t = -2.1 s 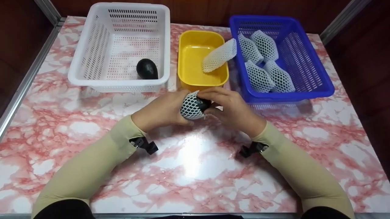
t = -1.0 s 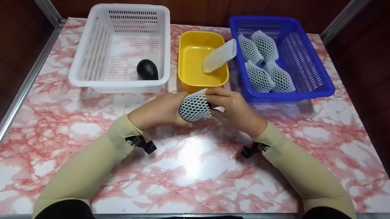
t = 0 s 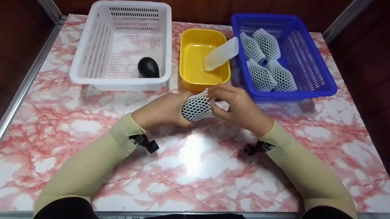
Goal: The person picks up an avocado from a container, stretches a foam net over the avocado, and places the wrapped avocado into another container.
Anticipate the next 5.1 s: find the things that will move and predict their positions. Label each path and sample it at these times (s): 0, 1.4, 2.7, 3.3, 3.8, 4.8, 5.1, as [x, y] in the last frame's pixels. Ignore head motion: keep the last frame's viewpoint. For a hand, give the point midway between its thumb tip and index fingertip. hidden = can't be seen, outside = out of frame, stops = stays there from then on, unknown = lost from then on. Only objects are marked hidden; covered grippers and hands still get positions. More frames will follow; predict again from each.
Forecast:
dark avocado: [196, 108] [208, 104] [206, 96] [220, 87] [298, 44] [300, 66] [299, 67]
white foam net: [197, 107] [206, 104] [205, 96] [219, 86] [296, 42] [300, 65] [299, 66]
left hand: [197, 113] [195, 120] [191, 121] [194, 120] stops
right hand: [213, 101] [209, 101] [212, 96] [232, 87] [301, 42] [312, 65] [311, 69]

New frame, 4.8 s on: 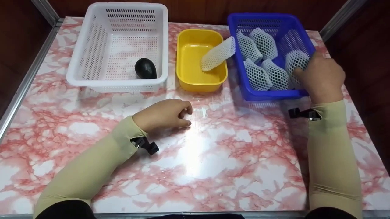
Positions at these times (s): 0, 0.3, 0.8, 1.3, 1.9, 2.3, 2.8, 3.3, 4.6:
left hand: [193, 118] [194, 118] [193, 118] [194, 118] [193, 118] [193, 118] [193, 118] [195, 99] [150, 71]
right hand: [309, 63] [308, 67] [306, 64] [269, 60] [213, 109] [211, 122] stops

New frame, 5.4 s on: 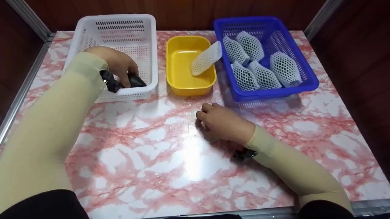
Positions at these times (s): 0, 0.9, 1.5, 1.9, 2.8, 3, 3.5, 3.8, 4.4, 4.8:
dark avocado: [135, 81] [132, 75] [163, 85] [196, 115] [197, 116] [197, 115] [193, 107] stops
white foam net: [207, 58] [207, 58] [207, 58] [207, 58] [207, 58] [207, 58] [207, 58] [207, 58] [213, 54] [211, 52]
left hand: [136, 84] [132, 75] [163, 87] [198, 115] [198, 117] [198, 116] [202, 93] [210, 71] [215, 54] [214, 50]
right hand: [205, 122] [205, 123] [208, 122] [216, 120] stops

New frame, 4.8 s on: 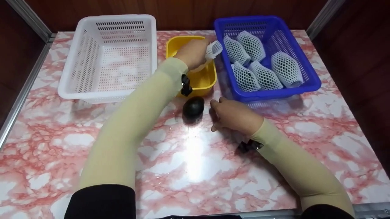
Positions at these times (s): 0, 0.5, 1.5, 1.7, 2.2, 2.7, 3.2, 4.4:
white foam net: [211, 52] [201, 47] [168, 118] [171, 119] [171, 126] [171, 131] stops
left hand: [214, 50] [204, 44] [164, 109] [165, 117] [176, 118] [169, 125] [166, 120] [173, 124]

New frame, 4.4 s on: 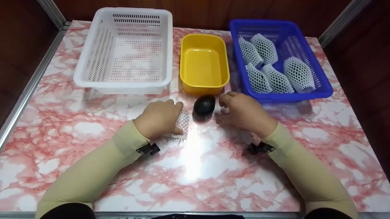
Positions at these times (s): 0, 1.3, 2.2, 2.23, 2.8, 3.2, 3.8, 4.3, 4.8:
dark avocado: [204, 106] [204, 109] [192, 117] [192, 117] [193, 117] [193, 117] [197, 115] [197, 111] [197, 109]
white foam net: [181, 124] [182, 123] [179, 128] [179, 128] [179, 122] [183, 119] [189, 117] [190, 112] [191, 110]
left hand: [183, 120] [183, 121] [183, 120] [184, 119] [181, 122] [188, 120] [200, 118] [205, 109] [199, 114]
right hand: [222, 112] [206, 108] [195, 116] [195, 116] [194, 116] [195, 116] [200, 116] [203, 108] [206, 107]

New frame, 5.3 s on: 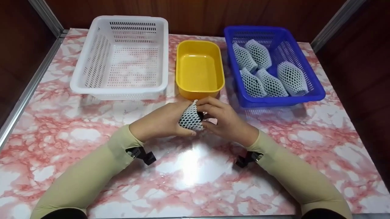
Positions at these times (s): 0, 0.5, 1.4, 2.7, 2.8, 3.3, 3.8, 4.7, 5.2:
dark avocado: [193, 117] [189, 115] [191, 116] [204, 104] [210, 93] [215, 87] [220, 87] [263, 55] [262, 71]
white foam net: [190, 117] [189, 114] [193, 114] [205, 104] [210, 93] [215, 86] [220, 87] [265, 57] [264, 71]
left hand: [201, 119] [194, 116] [196, 119] [193, 125] [192, 126] stops
right hand: [201, 114] [204, 110] [207, 105] [215, 99] [220, 88] [225, 83] [232, 90] [274, 63] [275, 74]

